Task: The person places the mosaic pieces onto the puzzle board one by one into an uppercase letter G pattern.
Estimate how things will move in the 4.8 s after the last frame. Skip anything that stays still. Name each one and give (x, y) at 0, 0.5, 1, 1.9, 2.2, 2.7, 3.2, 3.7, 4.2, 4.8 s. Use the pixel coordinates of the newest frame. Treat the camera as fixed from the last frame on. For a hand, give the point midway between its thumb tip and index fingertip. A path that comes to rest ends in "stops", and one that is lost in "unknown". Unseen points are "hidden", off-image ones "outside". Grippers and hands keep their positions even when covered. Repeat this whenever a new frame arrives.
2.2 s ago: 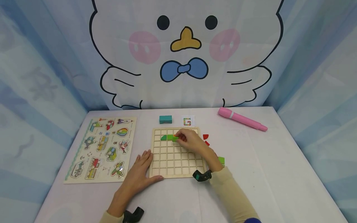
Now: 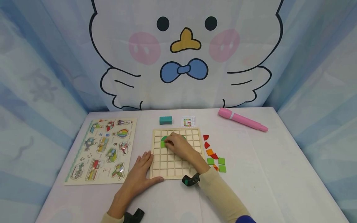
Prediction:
right hand: (165, 143) (170, 141) (180, 139) (199, 142) (202, 144) (208, 148) (209, 151) (208, 151) (209, 152) (207, 149)

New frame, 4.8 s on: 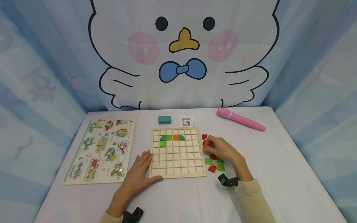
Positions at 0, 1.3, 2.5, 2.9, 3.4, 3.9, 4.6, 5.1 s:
orange square tile: (206, 147) (173, 145) (162, 149) stops
right hand: (205, 148) (175, 145) (164, 148) (164, 149) (166, 148) (169, 145) (182, 144) (193, 146)

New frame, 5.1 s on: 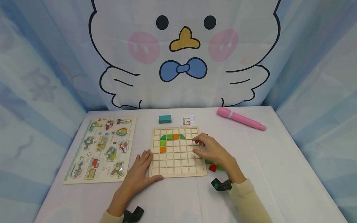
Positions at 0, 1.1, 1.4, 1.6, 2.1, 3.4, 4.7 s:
light green square tile: (208, 162) (209, 160) (209, 159) (209, 159) (206, 155) (176, 152) (163, 156)
right hand: (194, 145) (207, 159) (208, 159) (208, 159) (205, 156) (177, 151) (165, 154)

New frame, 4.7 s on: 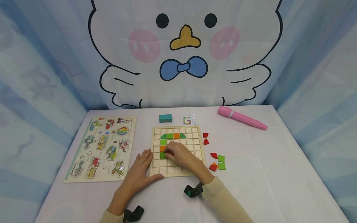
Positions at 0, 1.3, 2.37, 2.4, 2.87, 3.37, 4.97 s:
red quarter-circle tile: (205, 135) (205, 135) hidden hidden (205, 135) (206, 135) (197, 133)
right hand: (165, 154) (174, 145) (195, 133) (196, 133) (203, 133) (204, 134) (197, 134)

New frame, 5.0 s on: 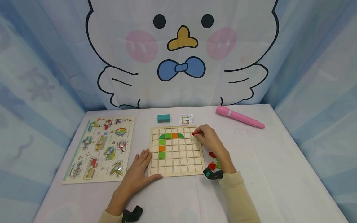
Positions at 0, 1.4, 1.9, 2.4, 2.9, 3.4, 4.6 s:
red quarter-circle tile: (195, 133) (164, 155) (161, 162) stops
right hand: (196, 134) (165, 155) (162, 161) (162, 161) (168, 153) (181, 146) (214, 150)

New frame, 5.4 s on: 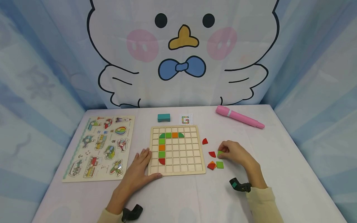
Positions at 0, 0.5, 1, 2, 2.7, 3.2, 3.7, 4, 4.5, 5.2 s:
light green square tile: (220, 153) (214, 147) (199, 146) (174, 156) (168, 161) stops
right hand: (219, 153) (213, 147) (199, 146) (175, 155) (170, 159) (169, 161) (171, 158) (176, 153) (191, 146) (209, 156)

